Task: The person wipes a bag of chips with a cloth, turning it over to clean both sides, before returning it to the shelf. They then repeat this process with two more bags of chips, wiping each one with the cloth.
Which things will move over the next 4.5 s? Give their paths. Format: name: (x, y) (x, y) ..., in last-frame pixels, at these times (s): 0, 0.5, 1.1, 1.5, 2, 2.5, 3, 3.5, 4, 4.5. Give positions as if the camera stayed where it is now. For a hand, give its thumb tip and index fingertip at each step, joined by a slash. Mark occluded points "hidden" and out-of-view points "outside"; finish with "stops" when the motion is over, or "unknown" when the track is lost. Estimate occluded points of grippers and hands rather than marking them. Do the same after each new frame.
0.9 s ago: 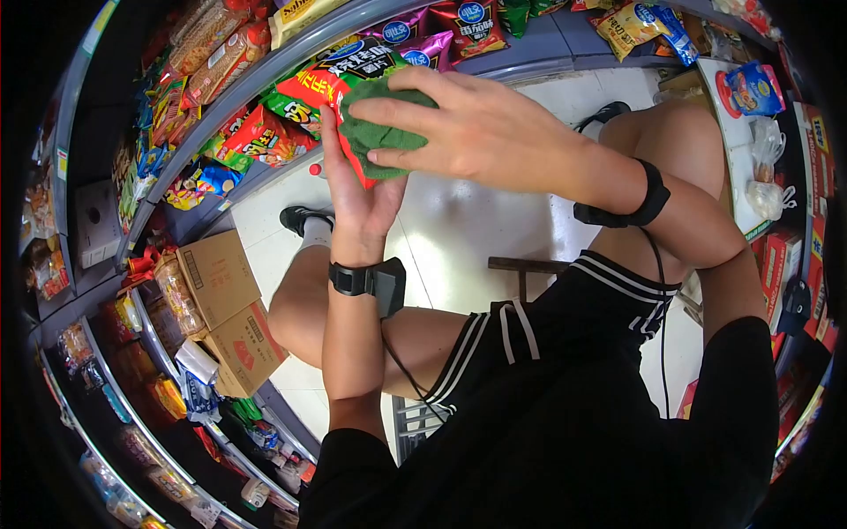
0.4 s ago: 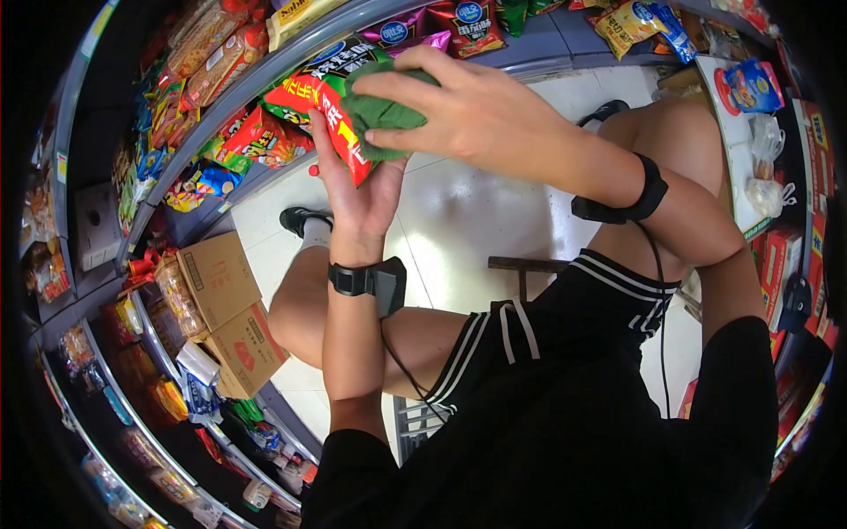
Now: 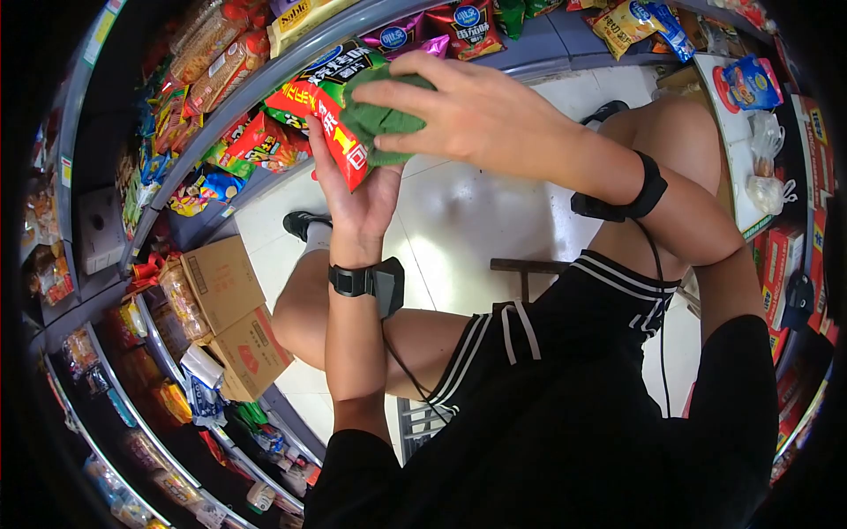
green and red chip bag: (341, 103) (352, 101) (289, 122) (317, 108) (331, 104) (353, 96) (371, 89) stops
green cleaning cloth: (388, 116) (450, 36) (419, 142) (426, 87) (429, 57) (460, 52) (427, 37) (401, 98) (391, 76) (393, 49)
left hand: (308, 121)/(355, 90) (292, 120)/(340, 79) (243, 157)/(288, 104) (265, 140)/(306, 102) (277, 144)/(318, 98) (301, 119)/(345, 88) (325, 103)/(369, 74) (330, 100)/(384, 71) (337, 96)/(358, 81) (351, 75)/(345, 72)
right hand: (434, 136)/(386, 138) (478, 65)/(424, 34) (456, 217)/(416, 152) (468, 198)/(388, 90) (453, 145)/(390, 48) (506, 81)/(425, 39) (440, 64)/(388, 26) (443, 116)/(378, 127) (430, 95)/(370, 101) (437, 75)/(373, 77)

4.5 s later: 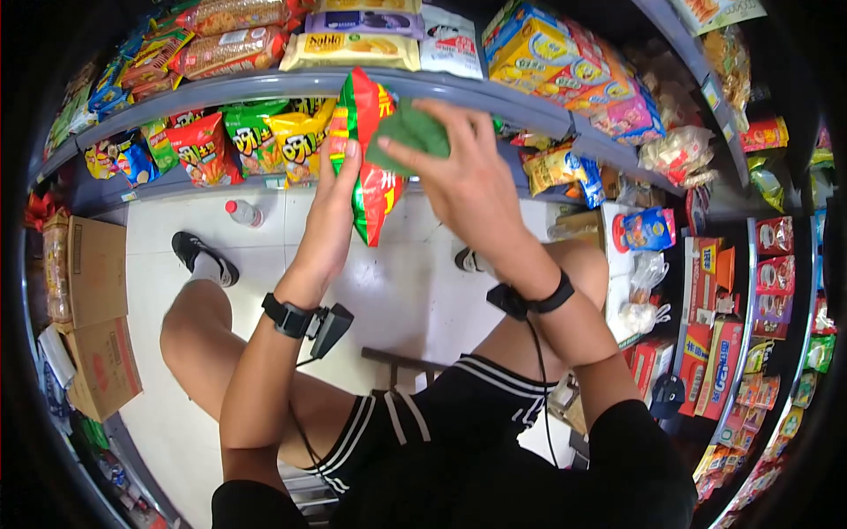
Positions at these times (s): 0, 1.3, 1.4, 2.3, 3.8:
green and red chip bag: (367, 153) (372, 175) (369, 176) (357, 186) (371, 197)
green cleaning cloth: (410, 138) (452, 159) (447, 165) (413, 173) (420, 146)
left hand: (369, 141)/(344, 129) (330, 168)/(352, 160) (326, 169)/(350, 158) (382, 201)/(339, 155) (384, 206)/(351, 158)
right hand: (429, 177)/(384, 153) (439, 164)/(431, 125) (432, 171)/(428, 134) (413, 204)/(390, 168) (429, 183)/(401, 152)

